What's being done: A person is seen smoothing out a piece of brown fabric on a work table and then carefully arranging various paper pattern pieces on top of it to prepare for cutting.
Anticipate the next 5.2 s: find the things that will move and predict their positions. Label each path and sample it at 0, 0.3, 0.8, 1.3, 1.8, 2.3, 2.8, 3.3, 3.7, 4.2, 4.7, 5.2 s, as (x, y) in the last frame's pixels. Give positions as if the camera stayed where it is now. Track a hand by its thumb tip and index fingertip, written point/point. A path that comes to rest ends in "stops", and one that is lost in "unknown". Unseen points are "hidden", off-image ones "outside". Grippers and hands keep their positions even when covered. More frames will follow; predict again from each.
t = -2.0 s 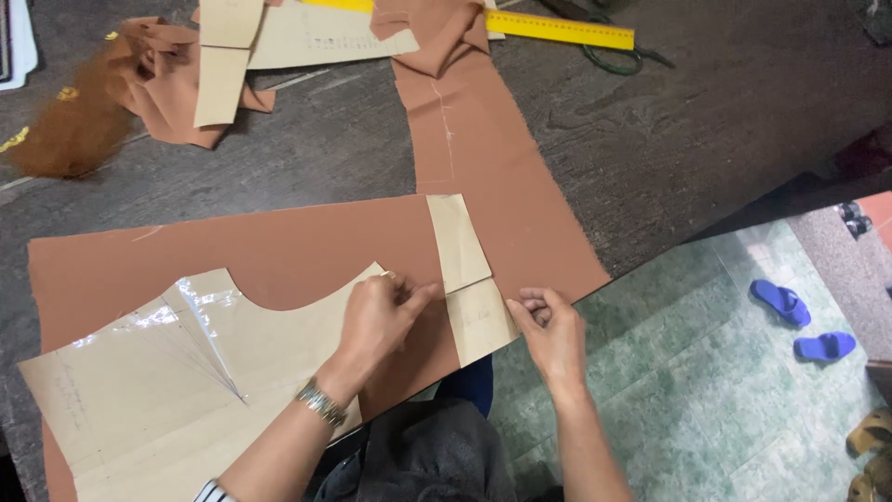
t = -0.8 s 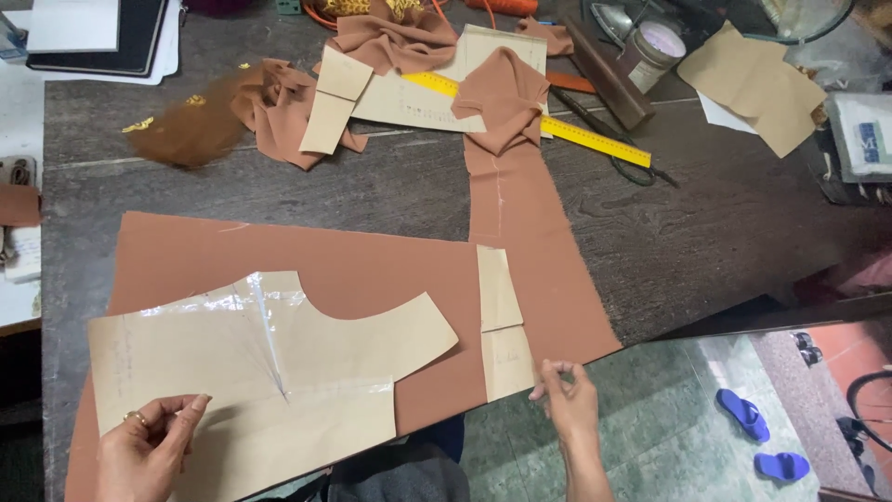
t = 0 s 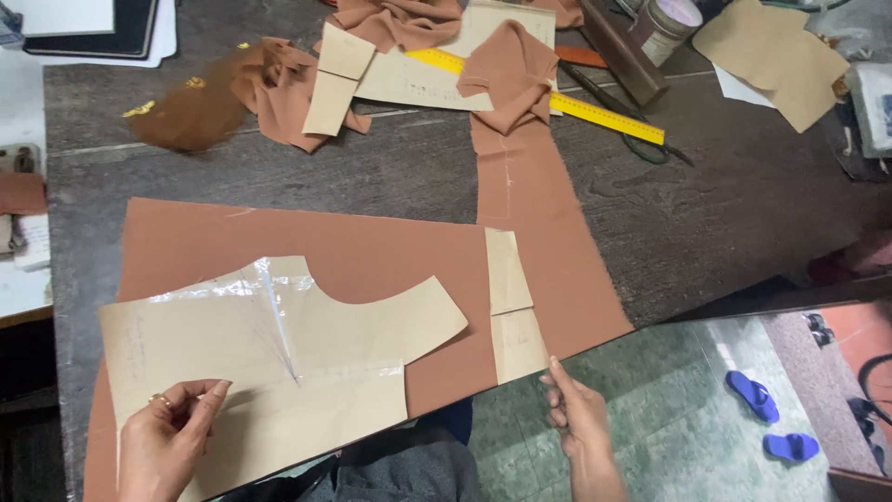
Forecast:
narrow tan paper pattern piece: (513, 308) (510, 308) (510, 308) (510, 308) (510, 307) (527, 289) (333, 319) (250, 353) (92, 386) outside (136, 415) (177, 406)
large tan paper bodice pattern: (276, 365) (276, 365) (276, 365) (276, 365) (276, 365) (276, 365) (276, 365) (276, 365) (275, 367) (281, 367) (387, 345) (398, 336)
left hand: (221, 385)/(224, 395) (224, 389)/(228, 400) (224, 393)/(229, 405) (225, 393)/(229, 406) (224, 393)/(231, 405) (256, 392)/(264, 396) (282, 373)/(317, 356) (227, 385)/(222, 378) (75, 424)/(71, 425) outside (89, 447)/(94, 441) (136, 429)/(128, 419)
right hand: (553, 359)/(542, 377) (545, 365)/(535, 375) (543, 366)/(537, 373) (543, 364)/(539, 369) (540, 364)/(538, 364) (554, 343)/(561, 368) (407, 378)/(421, 399) (424, 357)/(422, 353) (468, 311)/(470, 318) (455, 320)/(456, 319) (540, 293)/(537, 282) (540, 296)/(545, 304)

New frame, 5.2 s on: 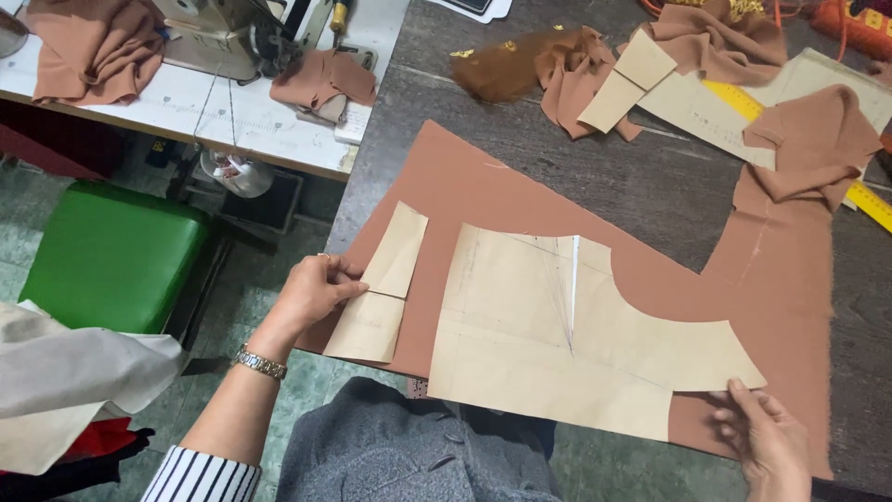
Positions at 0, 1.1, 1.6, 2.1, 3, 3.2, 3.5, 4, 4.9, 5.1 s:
large tan paper bodice pattern: (564, 335) (565, 334) (563, 333) (564, 335) (566, 335) (566, 334) (566, 334) (562, 332) (551, 322) (551, 323)
left hand: (364, 289)/(360, 279) (364, 290)/(359, 280) (365, 292)/(359, 282) (363, 295)/(361, 286) (355, 291)/(347, 284) (353, 291)/(344, 283) (351, 291)/(342, 283) (435, 339)/(398, 366) (418, 349)/(407, 359) (417, 347)/(408, 358)
right hand: (730, 380)/(731, 391) (719, 384)/(713, 394) (719, 383)/(715, 393) (720, 383)/(716, 396) (717, 386)/(723, 402) (717, 384)/(716, 398) (712, 382)/(710, 393) (705, 381)/(704, 396) (693, 383)/(692, 402) (696, 383)/(689, 407)

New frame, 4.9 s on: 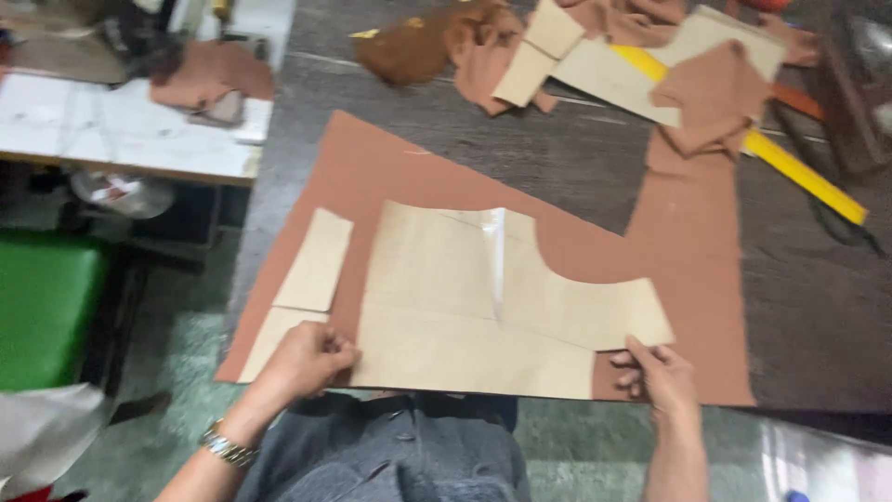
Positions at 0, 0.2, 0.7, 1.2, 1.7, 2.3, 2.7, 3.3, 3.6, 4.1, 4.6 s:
large tan paper bodice pattern: (488, 305) (486, 307) (486, 309) (485, 309) (526, 294) (507, 283) stops
left hand: (357, 355)/(345, 368) (355, 354)/(347, 367) (354, 349)/(346, 367) (357, 351)/(345, 369) (387, 335)/(359, 351) (205, 341)/(207, 355) (213, 330)/(216, 327) (227, 341)/(229, 340) (241, 354)/(240, 350) stops
right hand: (629, 339)/(630, 357) (630, 339)/(627, 362) (635, 338)/(641, 357) (639, 338)/(637, 354) (690, 325)/(696, 337) (540, 248)/(541, 254) (424, 310)/(423, 313) (320, 351)/(335, 359) (311, 359)/(333, 360) (318, 366)/(337, 366) (315, 365)/(333, 368)

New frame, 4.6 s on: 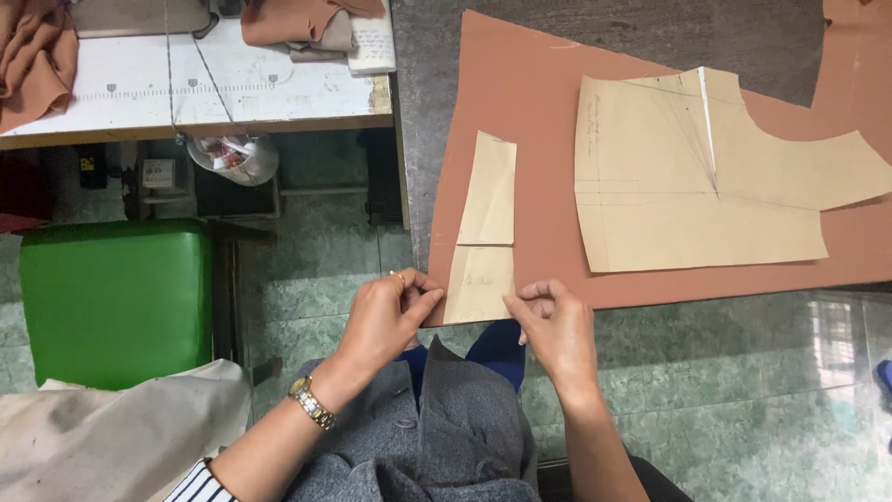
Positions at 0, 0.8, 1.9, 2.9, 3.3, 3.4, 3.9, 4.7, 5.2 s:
narrow tan paper pattern piece: (485, 237) (489, 238) (489, 238) (483, 240) (477, 227) (482, 213) (490, 126) stops
left hand: (437, 292)/(435, 289) (463, 110)/(459, 61) (469, 124)/(429, 46) (424, 281)/(421, 268) (454, 270)/(445, 245) (462, 262)/(455, 232) (459, 237)/(443, 229) (429, 329)/(433, 325) (428, 328)/(433, 324)
right hand: (510, 297)/(524, 298) (557, 288)/(552, 297) (559, 296)/(556, 305) (506, 329)/(500, 306) (510, 303)/(499, 292) (513, 295)/(505, 285) (527, 306)/(523, 301) (480, 322)/(476, 319) (481, 322)/(476, 320)

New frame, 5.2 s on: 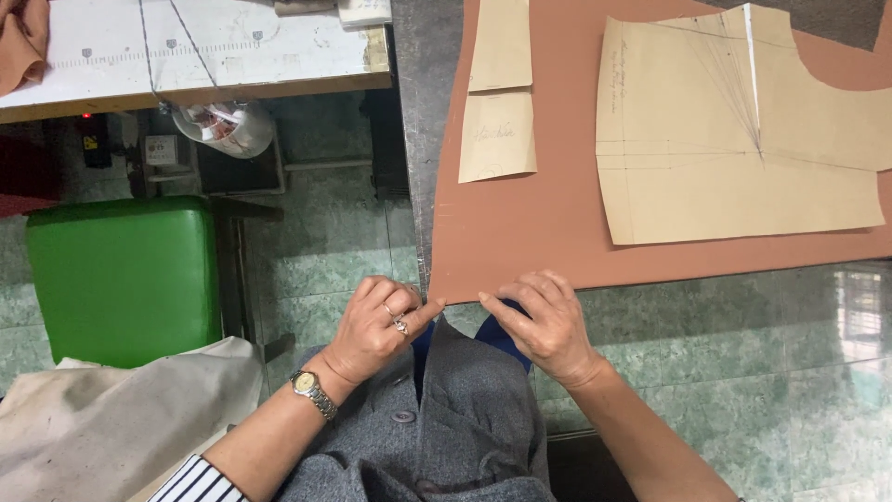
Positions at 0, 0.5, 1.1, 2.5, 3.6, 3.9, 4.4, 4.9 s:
left hand: (431, 310)/(436, 306) (432, 310)/(438, 306) (480, 301)/(477, 300) (450, 293)/(471, 285) (449, 294)/(469, 287) (449, 293)/(470, 286) (448, 295)/(470, 289) (459, 302)/(464, 294)
right hand: (489, 303)/(484, 300) (490, 302)/(485, 301) (538, 298)/(533, 292) (569, 14)/(552, 11) (572, 13)/(551, 7) (567, 17)/(544, 12) (561, 23)/(537, 14) (545, 251)/(541, 242)

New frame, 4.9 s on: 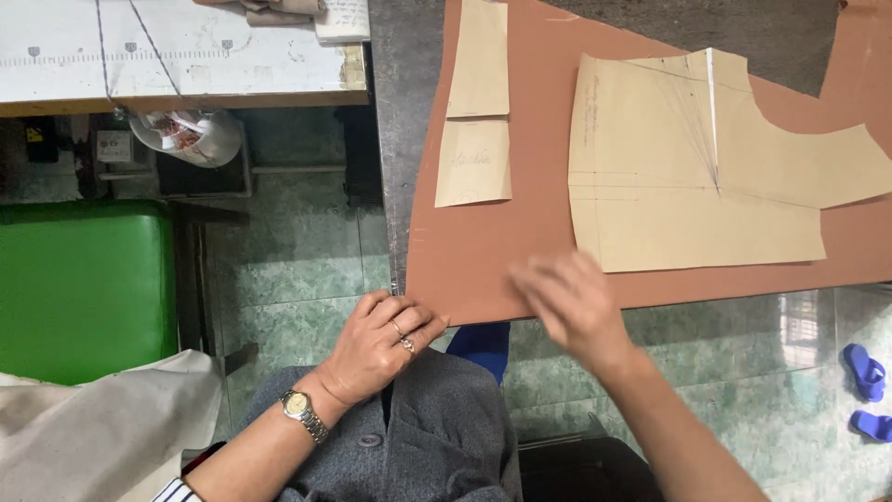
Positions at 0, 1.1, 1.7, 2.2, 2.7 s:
right hand: (519, 284)/(516, 276) (545, 272)/(545, 265) (556, 33)/(537, 28) (547, 12)/(525, 13) outside

